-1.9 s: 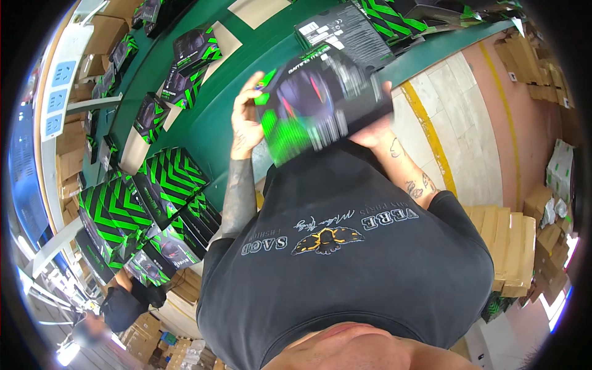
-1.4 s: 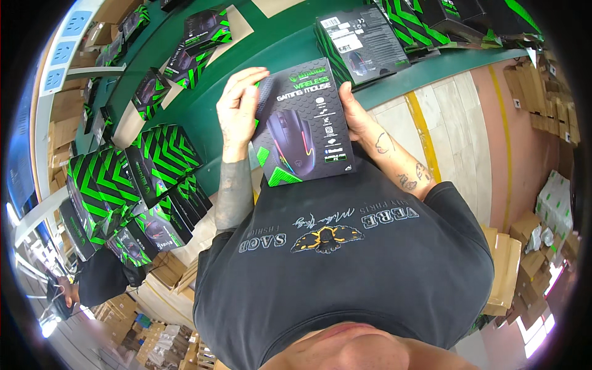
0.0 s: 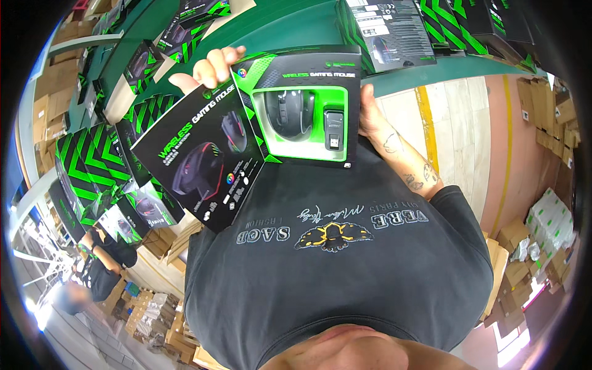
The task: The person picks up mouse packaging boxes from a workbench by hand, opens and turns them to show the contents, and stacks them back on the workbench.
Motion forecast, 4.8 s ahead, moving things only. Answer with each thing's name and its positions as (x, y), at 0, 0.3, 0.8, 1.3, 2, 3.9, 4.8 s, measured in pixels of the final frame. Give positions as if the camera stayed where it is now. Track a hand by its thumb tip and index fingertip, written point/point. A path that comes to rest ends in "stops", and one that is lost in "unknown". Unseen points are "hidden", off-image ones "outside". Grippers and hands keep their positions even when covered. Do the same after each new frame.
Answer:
black and green mouse box: (301, 109) (287, 93) (231, 12) stops
black and green mouse box: (388, 33) (388, 33) (388, 33) (351, 28) (307, 88) hidden hidden
black and green mouse box: hidden hidden hidden (394, 34) (394, 34) (377, 80) (306, 100)
left hand: (168, 82)/(206, 89) (230, 63)/(238, 56) (333, 17)/(301, 7) (309, 63)/(258, 24) (278, 59)/(262, 30) (303, 114)/(296, 112) (175, 68)/(221, 84)
right hand: (365, 87)/(319, 81) (346, 71)/(324, 77) (381, 78)/(381, 76) (387, 80)/(377, 58) (359, 72)/(318, 73) (432, 75)/(377, 56) (358, 57)/(318, 62)

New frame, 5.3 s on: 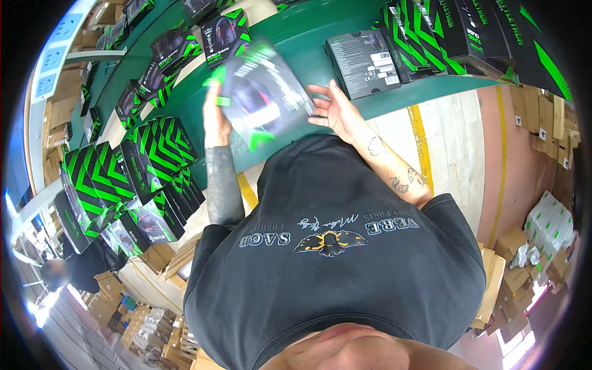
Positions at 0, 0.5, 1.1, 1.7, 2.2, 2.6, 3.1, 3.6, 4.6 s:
black and green mouse box: (262, 94) (172, 55) (172, 55) (172, 55) (172, 55) (172, 55) (172, 55) (172, 55) hidden
black and green mouse box: (364, 63) (364, 63) (355, 92) (318, 114) (294, 99) (317, 79) (305, 118) (296, 115) (170, 63)
left hand: (214, 84)/(222, 78) (327, 46)/(307, 39) (336, 133)/(321, 118) (294, 100)/(280, 81) (246, 84)/(259, 77) (261, 107)/(249, 85) (239, 89)/(260, 84) (196, 108)/(227, 109) (174, 50)/(156, 54)
right hand: (333, 81)/(310, 89) (380, 94)/(380, 94) (393, 61)/(344, 69) (352, 89)/(323, 96) (371, 86)/(316, 84) (349, 75)/(338, 66) (343, 77)/(320, 70) (330, 74)/(313, 66) outside

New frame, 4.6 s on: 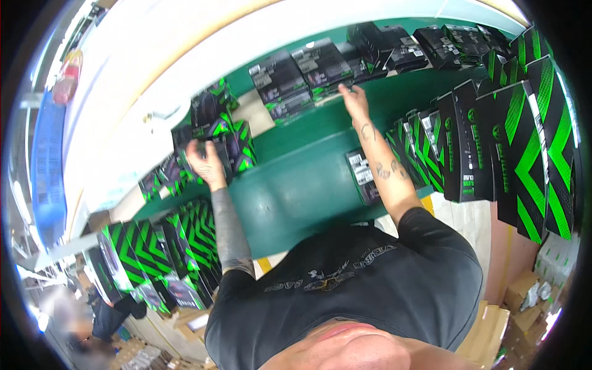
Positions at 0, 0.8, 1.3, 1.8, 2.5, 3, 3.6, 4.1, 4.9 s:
black and green mouse box: (205, 150) (208, 183) stops
black and green mouse box: (278, 79) (270, 110) (262, 123) (330, 169) (380, 168) (386, 188) stops
black and green mouse box: (290, 107) (279, 126) (280, 159) (346, 223) (392, 216) (385, 220) (385, 220) (385, 220) hidden
black and green mouse box: (322, 65) (309, 93) (320, 105) (386, 172) hidden hidden hidden hidden hidden
black and green mouse box: (368, 44) (368, 44) (368, 44) (368, 44) (368, 44) (355, 62) (374, 69) (315, 83) (405, 175)
black and green mouse box: (363, 67) (363, 67) (363, 67) (363, 67) (363, 67) (363, 67) (380, 76) (349, 110) (360, 197)
left hand: (211, 142)/(193, 141) (249, 118)/(255, 114) (247, 155)/(250, 145) (302, 212)/(307, 190) (353, 158)/(333, 139) (350, 50)/(335, 37) (351, 61)/(346, 60) (281, 111)/(291, 103) (366, 145)/(355, 119)
right hand: (339, 87)/(354, 88) (323, 84)/(323, 85) (349, 122)/(346, 106) (394, 193)/(388, 197) (431, 208)/(398, 202) (415, 254)/(409, 264) (407, 232)/(406, 237) (399, 233)/(403, 236) (432, 216)/(438, 195)

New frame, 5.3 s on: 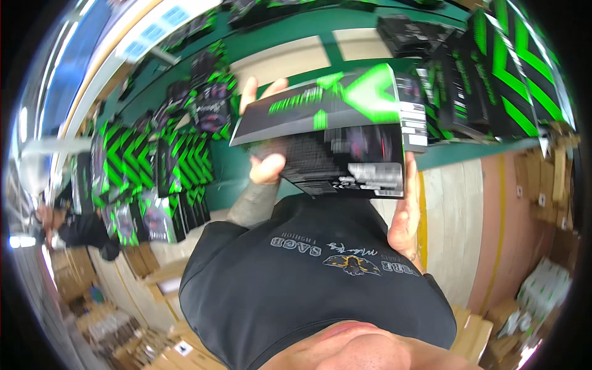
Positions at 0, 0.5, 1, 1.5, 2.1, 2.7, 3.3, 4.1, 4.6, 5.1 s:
black and green mouse box: (324, 134) (302, 175) (298, 176) (303, 155) (307, 154) (271, 121) (274, 70) stops
black and green mouse box: (412, 111) (412, 111) (412, 111) (412, 111) (412, 111) (412, 111) (378, 134) (298, 166) (284, 160) (292, 162)
left hand: (278, 160)/(260, 89) (275, 146)/(262, 118) (269, 139)/(273, 138) (258, 127)/(266, 100) (254, 198)/(249, 172) (247, 133)/(252, 127) (341, 150)/(343, 122) (202, 134)/(224, 124) (262, 134)/(257, 119) (216, 145)/(245, 134)
right hand: (400, 209)/(410, 157) (321, 134)/(312, 117) (331, 160)/(317, 157) (324, 130)/(305, 132) (341, 141)/(315, 129) (320, 166)/(310, 168) (342, 174)/(336, 173) (331, 132)/(315, 137) (320, 134)/(291, 142) (329, 138)/(301, 147)

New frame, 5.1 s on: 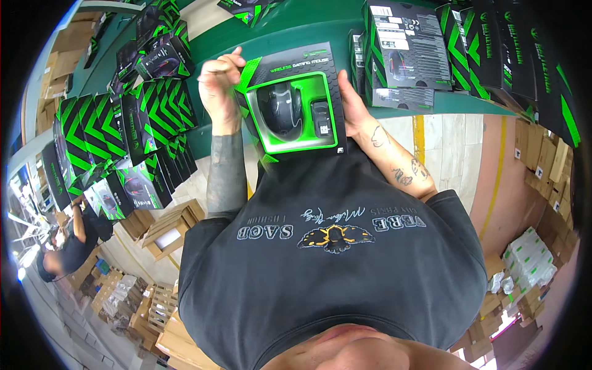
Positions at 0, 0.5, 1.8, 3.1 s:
black and green mouse box: (407, 46) (407, 46) (347, 52) (274, 32)
black and green mouse box: (296, 102) (279, 85) outside hidden
left hand: (191, 89)/(230, 69) (229, 43)/(231, 38) (282, 38)/(262, 6) (214, 26)/(223, 19)
right hand: (340, 71)/(303, 81) (344, 69)/(303, 75) (363, 123)/(342, 86) (355, 81)/(321, 87)

